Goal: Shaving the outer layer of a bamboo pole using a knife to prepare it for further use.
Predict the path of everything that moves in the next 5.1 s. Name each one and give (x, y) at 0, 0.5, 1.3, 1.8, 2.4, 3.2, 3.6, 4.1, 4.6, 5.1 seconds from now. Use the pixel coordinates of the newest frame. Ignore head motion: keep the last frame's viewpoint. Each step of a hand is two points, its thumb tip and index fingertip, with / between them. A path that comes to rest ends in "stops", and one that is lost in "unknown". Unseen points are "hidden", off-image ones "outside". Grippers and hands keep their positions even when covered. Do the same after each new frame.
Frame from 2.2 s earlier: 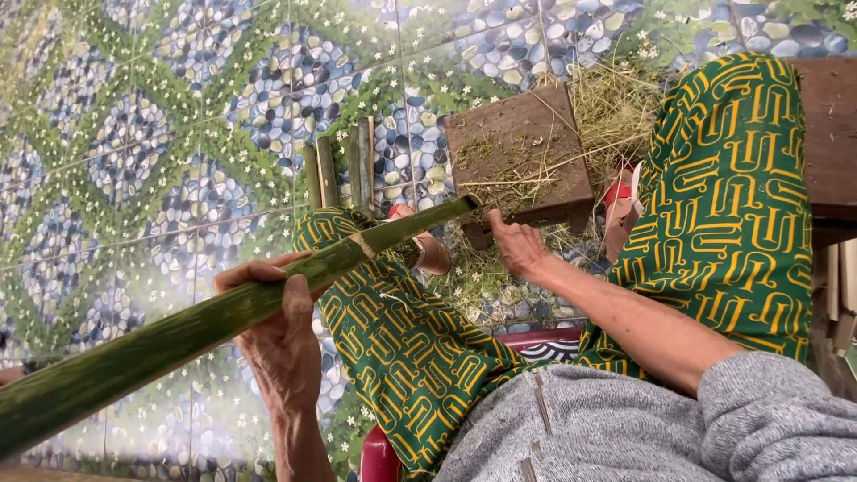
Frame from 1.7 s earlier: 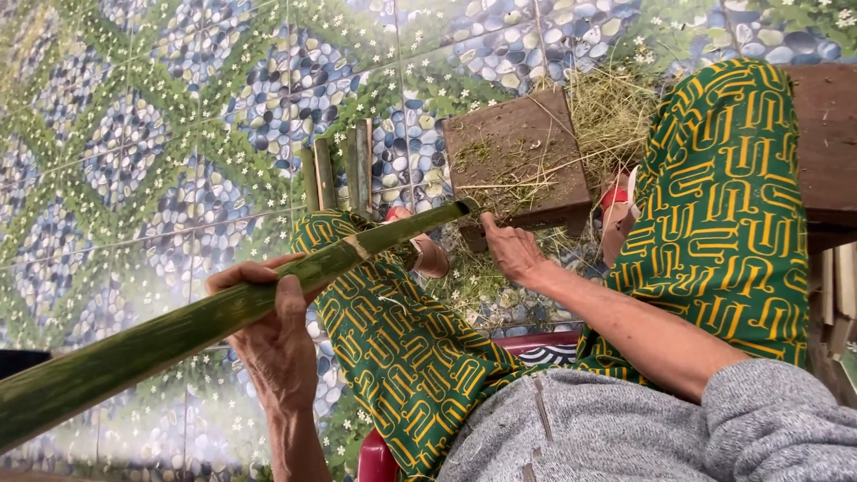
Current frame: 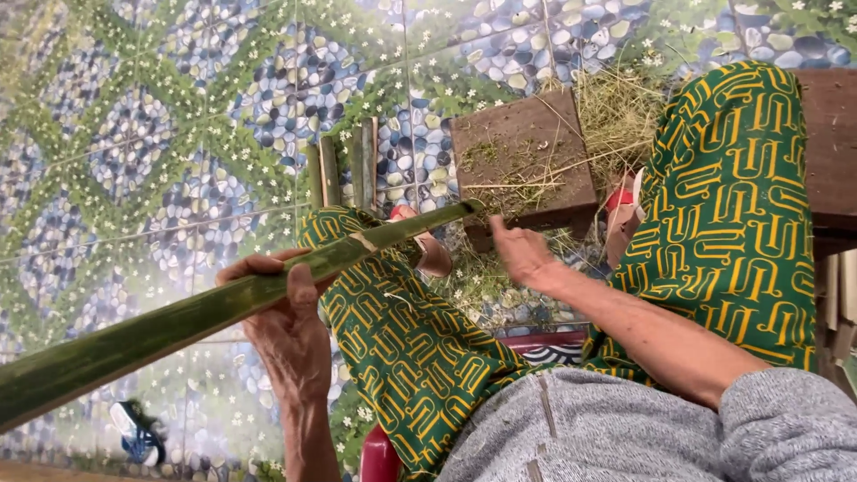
long green split bamboo pole: (234, 301) (234, 301) (273, 325) (292, 320) (278, 324) (267, 323) stops
knife with orange-brown wooden handle: (482, 214) (483, 214) (495, 212) (506, 203) (517, 203) (510, 215) (512, 213) (511, 212) (502, 214) (495, 219)
left hand: (299, 268)/(275, 265) (297, 268)/(272, 265) (360, 265)/(334, 268) (381, 264)/(356, 265) (381, 261)/(353, 262) (373, 261)/(346, 264) stops
right hand: (487, 228)/(501, 241) (491, 225)/(503, 249) (505, 220)/(511, 232) (515, 210)/(522, 221) (525, 210)/(537, 223) (516, 219)/(526, 233) (515, 221)/(525, 235) (511, 222)/(523, 236) (506, 224)/(519, 239) (503, 225)/(514, 240)

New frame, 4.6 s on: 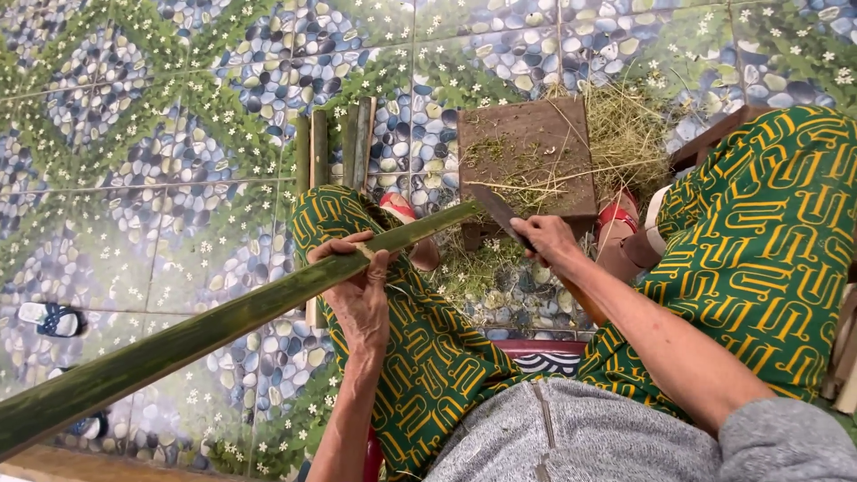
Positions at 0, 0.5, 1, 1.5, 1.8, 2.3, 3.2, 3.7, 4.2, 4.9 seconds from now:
knife with orange-brown wooden handle: (505, 216) (497, 220) (491, 223) (481, 220) (489, 220) (472, 224) (476, 219) (480, 213) (507, 212) (508, 213)
right hand: (508, 226)/(518, 242) (506, 227)/(514, 243) (501, 229)/(510, 246) (494, 229)/(504, 247) (498, 227)/(509, 246) (484, 228)/(496, 247) (487, 224)/(499, 243) (493, 220)/(503, 237) (512, 219)/(519, 235) (512, 218)/(522, 233)

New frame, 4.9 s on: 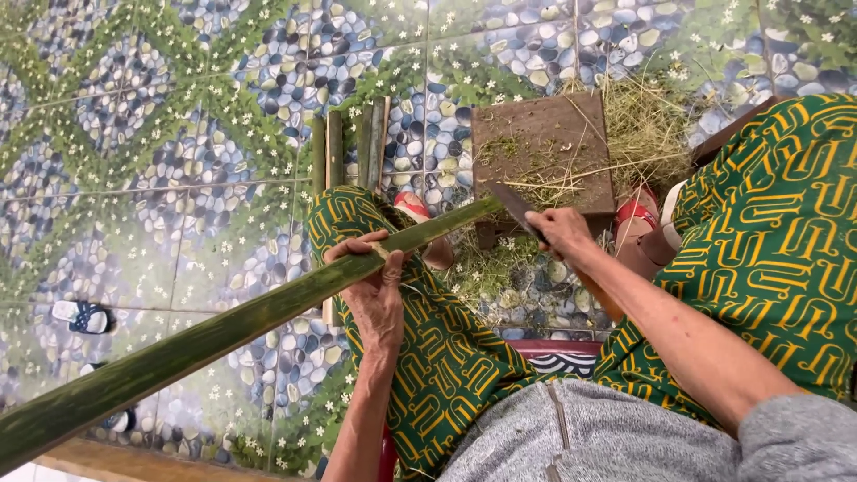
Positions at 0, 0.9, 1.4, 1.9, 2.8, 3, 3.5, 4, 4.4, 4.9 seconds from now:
knife with orange-brown wooden handle: (521, 212) (498, 214) (512, 208) (511, 205) (504, 208) (499, 217) (480, 217) (500, 212) (486, 216) (492, 218)
right hand: (525, 217)/(535, 231) (514, 221)/(524, 237) (521, 215)/(529, 232) (516, 219)/(524, 234) (510, 219)/(519, 236) (509, 219)/(518, 236) (495, 227)/(506, 246) stops

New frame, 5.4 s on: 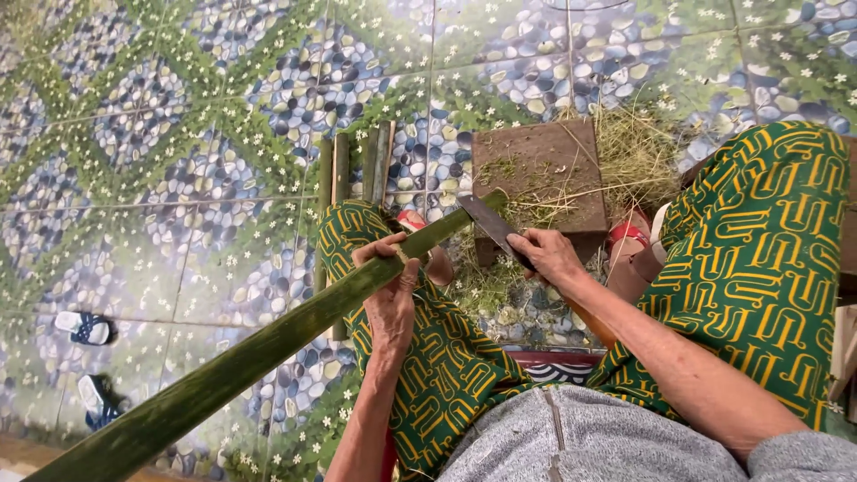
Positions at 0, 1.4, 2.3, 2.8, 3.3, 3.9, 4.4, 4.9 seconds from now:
long green split bamboo pole: (288, 335) (282, 308) (288, 307) (295, 319) (293, 309) stops
knife with orange-brown wooden handle: (499, 232) (485, 225) (542, 217) (547, 214) (544, 215) (543, 219) (541, 211) (525, 217)
right hand: (508, 237)/(517, 254) (494, 236)/(503, 253) (546, 229)/(551, 241) (550, 226)/(555, 237) (549, 224)/(554, 237) (547, 228)/(550, 240) (548, 230)/(551, 228) (548, 256)/(539, 235)

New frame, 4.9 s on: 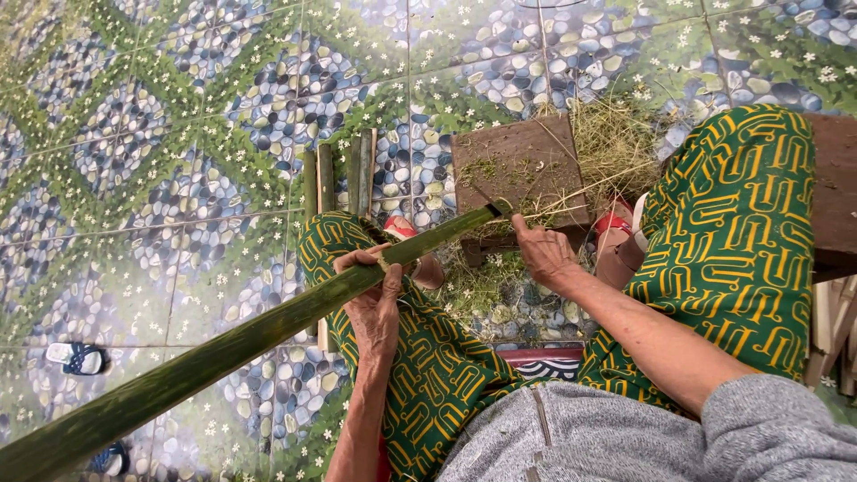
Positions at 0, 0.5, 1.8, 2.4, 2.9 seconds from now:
knife with orange-brown wooden handle: (505, 216) (507, 215) (514, 216) (510, 223) (478, 233)
right hand: (531, 252)/(520, 232) (533, 248)/(523, 234) (515, 228)/(520, 235) (506, 233)/(514, 242) (478, 243)/(488, 252)

